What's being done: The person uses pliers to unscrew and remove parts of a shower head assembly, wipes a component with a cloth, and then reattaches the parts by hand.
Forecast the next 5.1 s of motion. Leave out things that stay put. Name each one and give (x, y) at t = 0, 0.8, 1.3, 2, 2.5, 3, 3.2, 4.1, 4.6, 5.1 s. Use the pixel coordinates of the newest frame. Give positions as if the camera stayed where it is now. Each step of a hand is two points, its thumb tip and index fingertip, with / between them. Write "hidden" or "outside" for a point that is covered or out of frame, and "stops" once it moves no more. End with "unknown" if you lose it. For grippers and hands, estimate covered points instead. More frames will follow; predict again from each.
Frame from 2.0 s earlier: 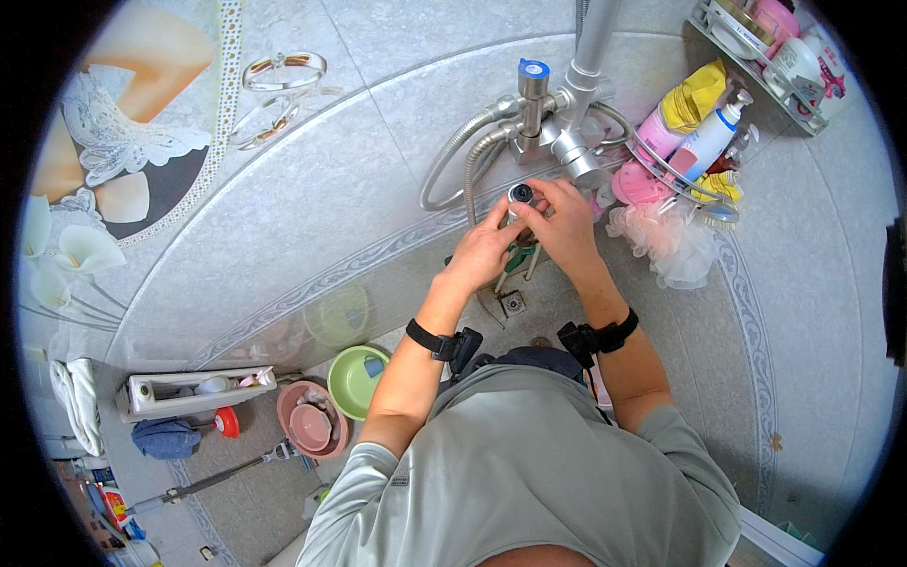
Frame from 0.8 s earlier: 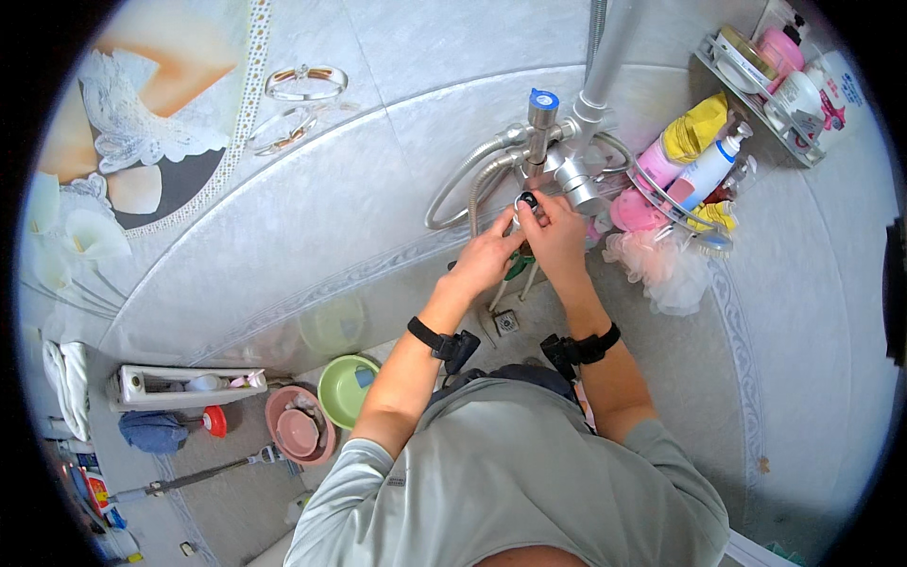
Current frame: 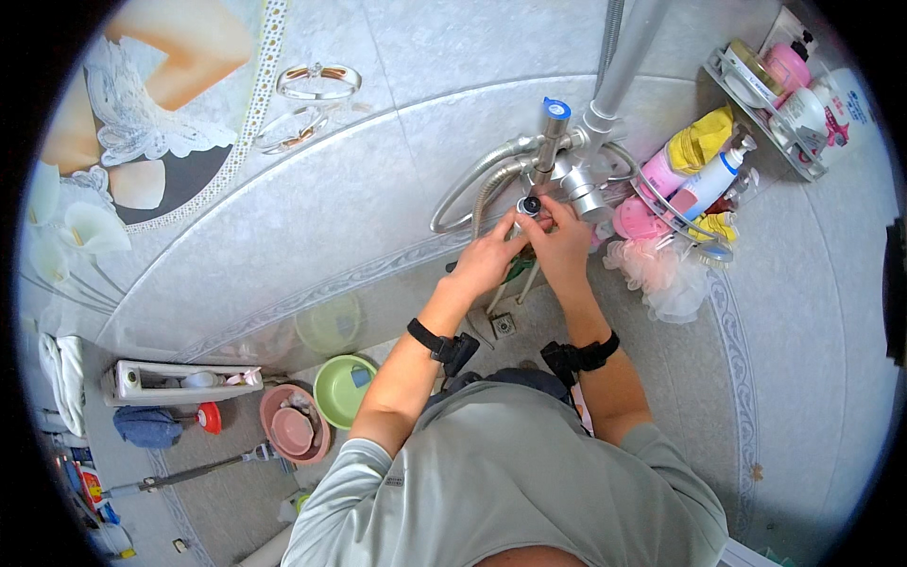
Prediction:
green-handled pliers: (519, 265) (516, 286) (454, 337) (428, 435) (415, 488) (420, 506) (428, 487) (421, 514) (467, 424) (574, 306)
white cloth: hidden hidden hidden hidden (382, 519) (382, 519) (382, 519) (406, 502) (397, 456) (484, 321)
left hand: (504, 260)/(530, 234) (498, 279)/(530, 250) (453, 346)/(450, 326) (427, 435)/(426, 427) (416, 498)/(413, 491) (408, 539)/(411, 536) (405, 533)/(408, 533) (403, 506)/(399, 503) (374, 459)/(373, 454) (469, 313)/(457, 305)
right hand: (524, 217)/(543, 199) (533, 217)/(546, 202) (543, 254)/(536, 248) (439, 425)/(440, 424) (420, 490)/(423, 488) (424, 504)/(419, 498) (437, 491)/(434, 482) (424, 514)/(429, 512) (478, 432)/(485, 433) (573, 331)/(578, 332)

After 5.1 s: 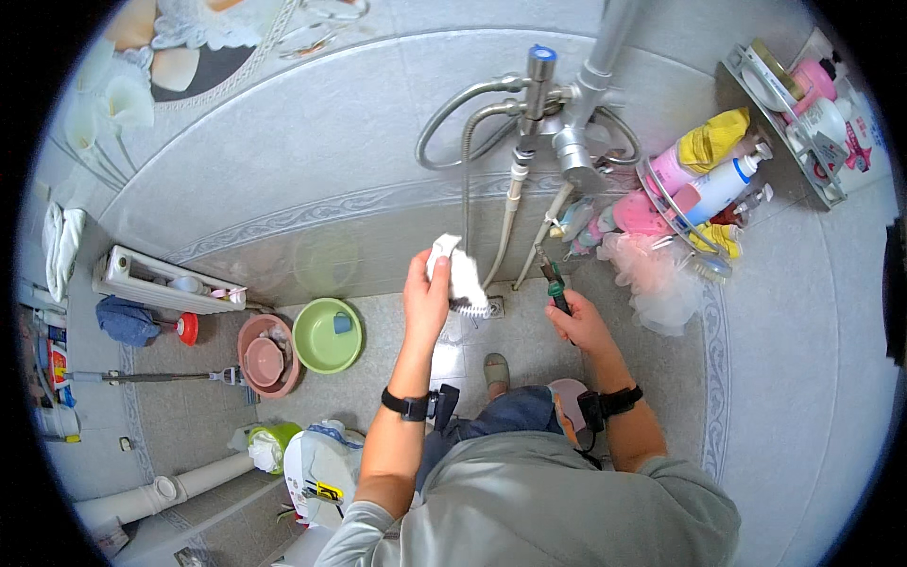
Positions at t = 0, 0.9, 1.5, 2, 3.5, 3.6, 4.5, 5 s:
green-handled pliers: (556, 285) (581, 284) (519, 238) hidden hidden hidden (520, 222) (519, 213)
white cloth: (459, 275) (529, 165) (536, 205) (530, 203) (533, 213) (535, 211) (506, 193) (465, 200)
white water pipe with chrome connector nut: (520, 170) (512, 178) (507, 184) (502, 208) (508, 190) (508, 191) (505, 201) (504, 206)
left hand: (443, 259)/(435, 252) (539, 170)/(511, 156) (529, 196)/(520, 183) (522, 209)/(504, 197) (520, 181)/(514, 183) (525, 181)/(519, 182) (477, 156)/(493, 164) (464, 179)/(459, 177)
right hand: (548, 310)/(553, 313) (575, 316)/(579, 323) (504, 249)/(514, 230) (493, 239)/(496, 231) (501, 227)/(512, 203) (504, 224)/(515, 200) (495, 227)/(504, 221) (496, 227)/(502, 220)

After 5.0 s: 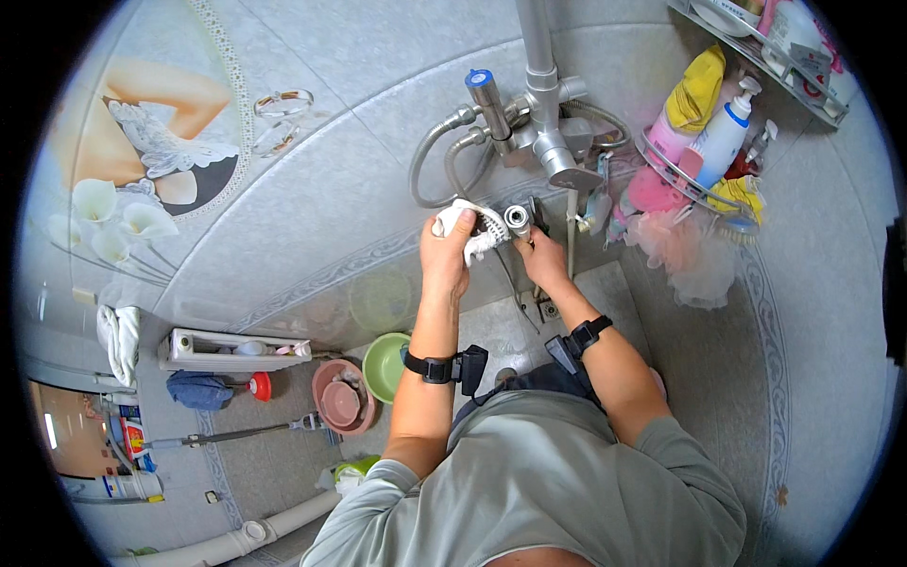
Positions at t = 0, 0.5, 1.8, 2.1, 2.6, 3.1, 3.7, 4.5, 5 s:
white cloth: (475, 227) (482, 208) (515, 216) (519, 205) (531, 206) (528, 224) (519, 222) (516, 220) (467, 228)
left hand: (465, 210)/(462, 208) (503, 208)/(470, 182) (499, 218)/(511, 200) (508, 210)/(512, 192) (512, 213)/(510, 198) (509, 221)/(513, 214) (503, 221)/(510, 213) (505, 223)/(512, 206) (463, 208)/(472, 210)

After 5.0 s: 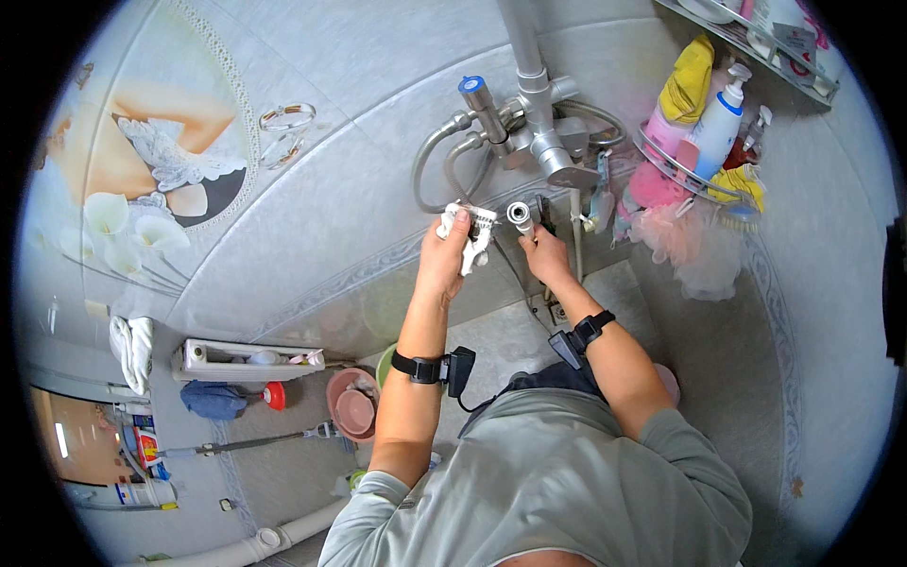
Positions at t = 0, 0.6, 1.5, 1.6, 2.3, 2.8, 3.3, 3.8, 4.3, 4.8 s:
green-handled pliers: (546, 218) (544, 213) hidden hidden hidden hidden hidden hidden (558, 225) (560, 294)
white cloth: (472, 231) (513, 221) (533, 215) (535, 215) (542, 213) (520, 232) (524, 217) (527, 221) (489, 252) (447, 364)
white water pipe with chrome connector nut: (520, 217) (522, 213) (539, 204) (543, 204) (552, 203) (552, 205) (547, 200) (542, 203) (541, 194) (541, 194)
left hand: (467, 212)/(476, 213) (538, 224)/(516, 202) (559, 201)/(544, 208) (568, 216)/(554, 213) (567, 212)/(552, 205) (533, 232)/(531, 232) (548, 218)/(527, 192) (551, 219)/(531, 195) (469, 232)/(488, 222) (430, 354)/(439, 347)
right hand: (522, 237)/(528, 228) (526, 245)/(529, 236) (531, 241)/(539, 236) (536, 238)/(543, 231) (542, 231)/(541, 220) (539, 232)/(543, 225) (542, 233)/(547, 227) (535, 234)/(545, 228) (544, 239)/(569, 213) (557, 289)/(566, 275)

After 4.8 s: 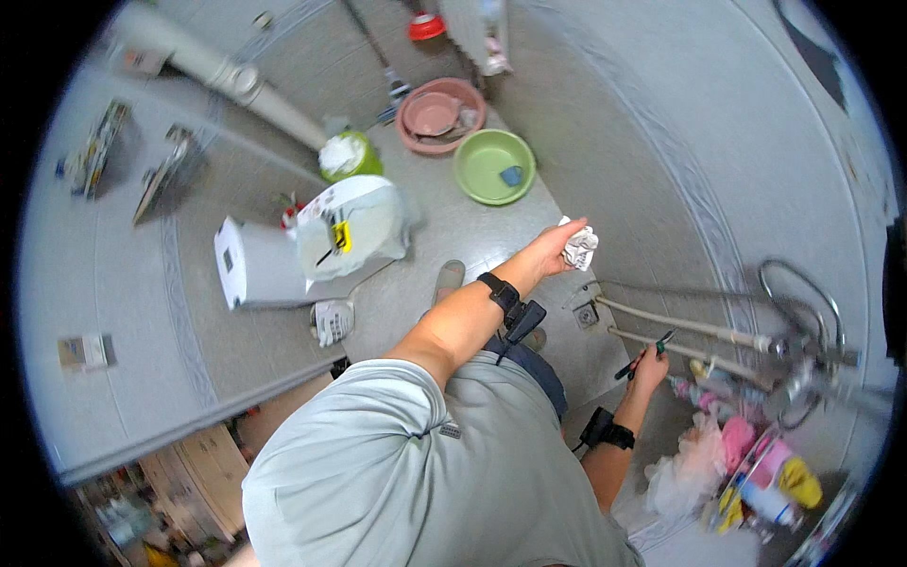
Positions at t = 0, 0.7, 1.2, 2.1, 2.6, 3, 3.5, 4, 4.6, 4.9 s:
green-handled pliers: (652, 352) (394, 230) (373, 216) stops
white cloth: (578, 247) (353, 240) (355, 237) (355, 237) (355, 237) (355, 237) (355, 237) (350, 242) (356, 228) (377, 233)
black rubber washer: hidden hidden hidden hidden hidden hidden hidden (416, 251) (394, 248) (402, 251)
left hand: (581, 222)/(588, 230) (363, 244)/(348, 246) (364, 283)/(358, 286) (494, 283)/(489, 281) (528, 259)/(525, 260) (494, 255)/(490, 255) (410, 267)/(394, 281) (363, 261)/(361, 266) (375, 247)/(378, 245) (393, 242)/(398, 251)
right hand: (650, 343)/(656, 345) (415, 251)/(418, 251) (375, 250)/(381, 234) (576, 343)/(578, 344) (591, 306)/(592, 307) (591, 316)/(594, 321) (576, 301)/(580, 303) (420, 249)/(423, 248) (390, 252)/(390, 253) (404, 251)/(403, 250)

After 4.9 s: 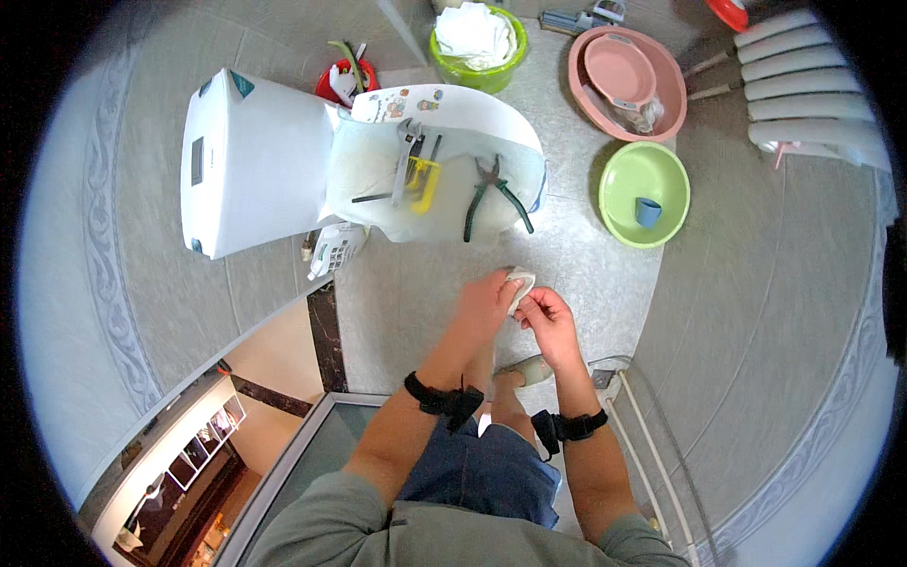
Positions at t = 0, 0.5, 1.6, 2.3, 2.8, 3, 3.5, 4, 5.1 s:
white cloth: (519, 289) (530, 315) hidden hidden hidden hidden hidden hidden hidden
white water pipe with chrome connector nut: (671, 563) (671, 563) (671, 563) (709, 541) (697, 552) (696, 556) (697, 557) stops
black rubber washer: (515, 291) (534, 323) (638, 476) (686, 563) outside stops
left hand: (516, 281)/(509, 285) (505, 294)/(508, 304) (645, 477)/(648, 464) (690, 566)/(693, 558) outside outside outside outside outside
right hand: (522, 302)/(520, 295) (522, 324)/(525, 316) (644, 483)/(654, 469) (707, 552)/(710, 552) (692, 563)/(701, 565) stops

